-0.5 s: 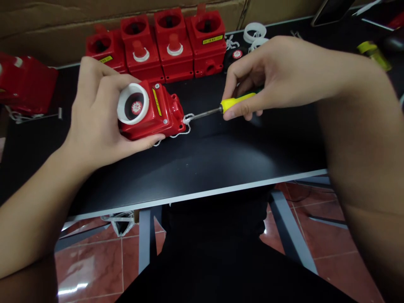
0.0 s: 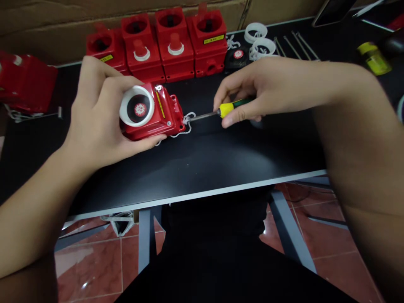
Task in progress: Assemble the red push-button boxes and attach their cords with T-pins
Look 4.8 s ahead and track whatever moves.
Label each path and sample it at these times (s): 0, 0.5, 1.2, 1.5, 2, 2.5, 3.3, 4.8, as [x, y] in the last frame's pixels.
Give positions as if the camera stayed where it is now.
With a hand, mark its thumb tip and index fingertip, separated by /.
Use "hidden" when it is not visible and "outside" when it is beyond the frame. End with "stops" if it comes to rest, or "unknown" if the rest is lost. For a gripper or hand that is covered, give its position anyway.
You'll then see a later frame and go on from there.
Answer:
right hand: [214, 126]/[221, 118] [214, 121]/[222, 116] [217, 126]/[220, 115] [213, 117]/[218, 119] [216, 131]/[219, 110] [213, 113]/[208, 110] [215, 123]/[218, 111] [211, 123]/[212, 115]

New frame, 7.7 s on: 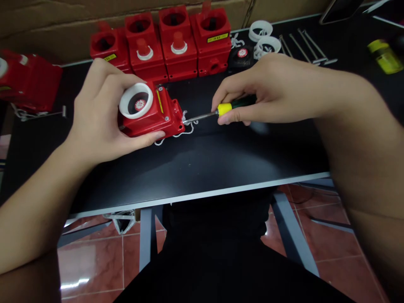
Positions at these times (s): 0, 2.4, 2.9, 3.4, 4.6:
red push-button box with white ring: [149, 111] [148, 102] stops
yellow and green screwdriver: [225, 109] [221, 109] [222, 110] [197, 103] [197, 103]
white cord: [189, 131] hidden [180, 129] [176, 133] [183, 122]
right hand: [218, 123]/[218, 118] [217, 118]/[222, 114] [216, 119]/[224, 113] [202, 114]/[206, 109] [168, 169]/[184, 162]

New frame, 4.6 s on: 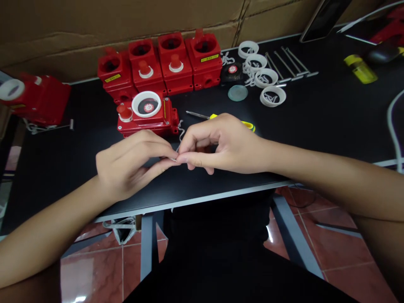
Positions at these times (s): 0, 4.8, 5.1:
white cord: [181, 133] [180, 141] [178, 142]
left hand: [173, 157]/[183, 161] [159, 166]/[152, 168] [170, 161]/[160, 164]
right hand: [168, 176]/[182, 169] [172, 180]/[196, 171] [172, 181]/[197, 171]

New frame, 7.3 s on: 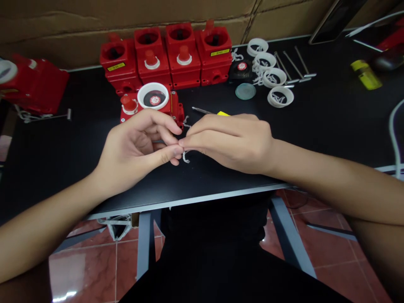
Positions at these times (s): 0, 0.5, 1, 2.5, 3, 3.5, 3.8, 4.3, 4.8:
white cord: [185, 155] [189, 129] [188, 132] [190, 129] [180, 134] [183, 135] [187, 139] [190, 136] [185, 139]
metal T-pin: hidden hidden hidden [206, 157] [190, 154] [207, 157] [207, 158] [211, 158] [206, 156]
left hand: [190, 153]/[178, 139] [201, 159]/[180, 158] [185, 165]/[168, 163] [188, 149]/[184, 155] [187, 141]/[189, 142] [189, 146]/[188, 141] [190, 154]/[187, 133] [188, 153]/[192, 154] [188, 148]/[185, 151]
right hand: [188, 143]/[178, 150] [188, 148]/[182, 152] [188, 160]/[181, 163] [204, 111]/[198, 119] [192, 144]/[190, 147] [183, 133]/[178, 133] [195, 131]/[195, 139] [195, 120]/[195, 129] [195, 128]/[210, 139]

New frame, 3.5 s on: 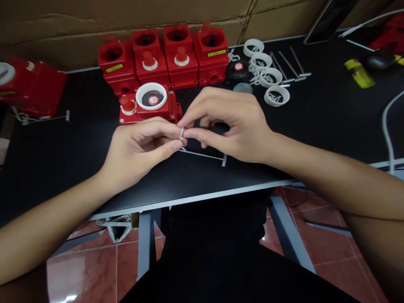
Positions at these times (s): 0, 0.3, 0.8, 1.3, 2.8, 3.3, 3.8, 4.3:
white cord: [182, 135] [186, 139] [189, 136] [184, 138] [184, 142] [186, 144] [184, 141] [184, 140]
metal T-pin: [206, 156] [206, 157] [210, 157] [205, 155] [191, 176] [191, 176] stops
left hand: [188, 145]/[187, 140] [189, 153]/[186, 132] [187, 153]/[191, 153] [187, 147]/[184, 150] [196, 153]/[188, 151] [199, 152]/[186, 153] [199, 149]/[185, 151] [194, 145]/[185, 152]
right hand: [182, 133]/[177, 132] [193, 131]/[194, 139] [193, 119]/[194, 128] [194, 127]/[209, 139] [186, 139]/[202, 149] [174, 146]/[192, 134] [183, 140]/[180, 149] [184, 151]/[184, 151]

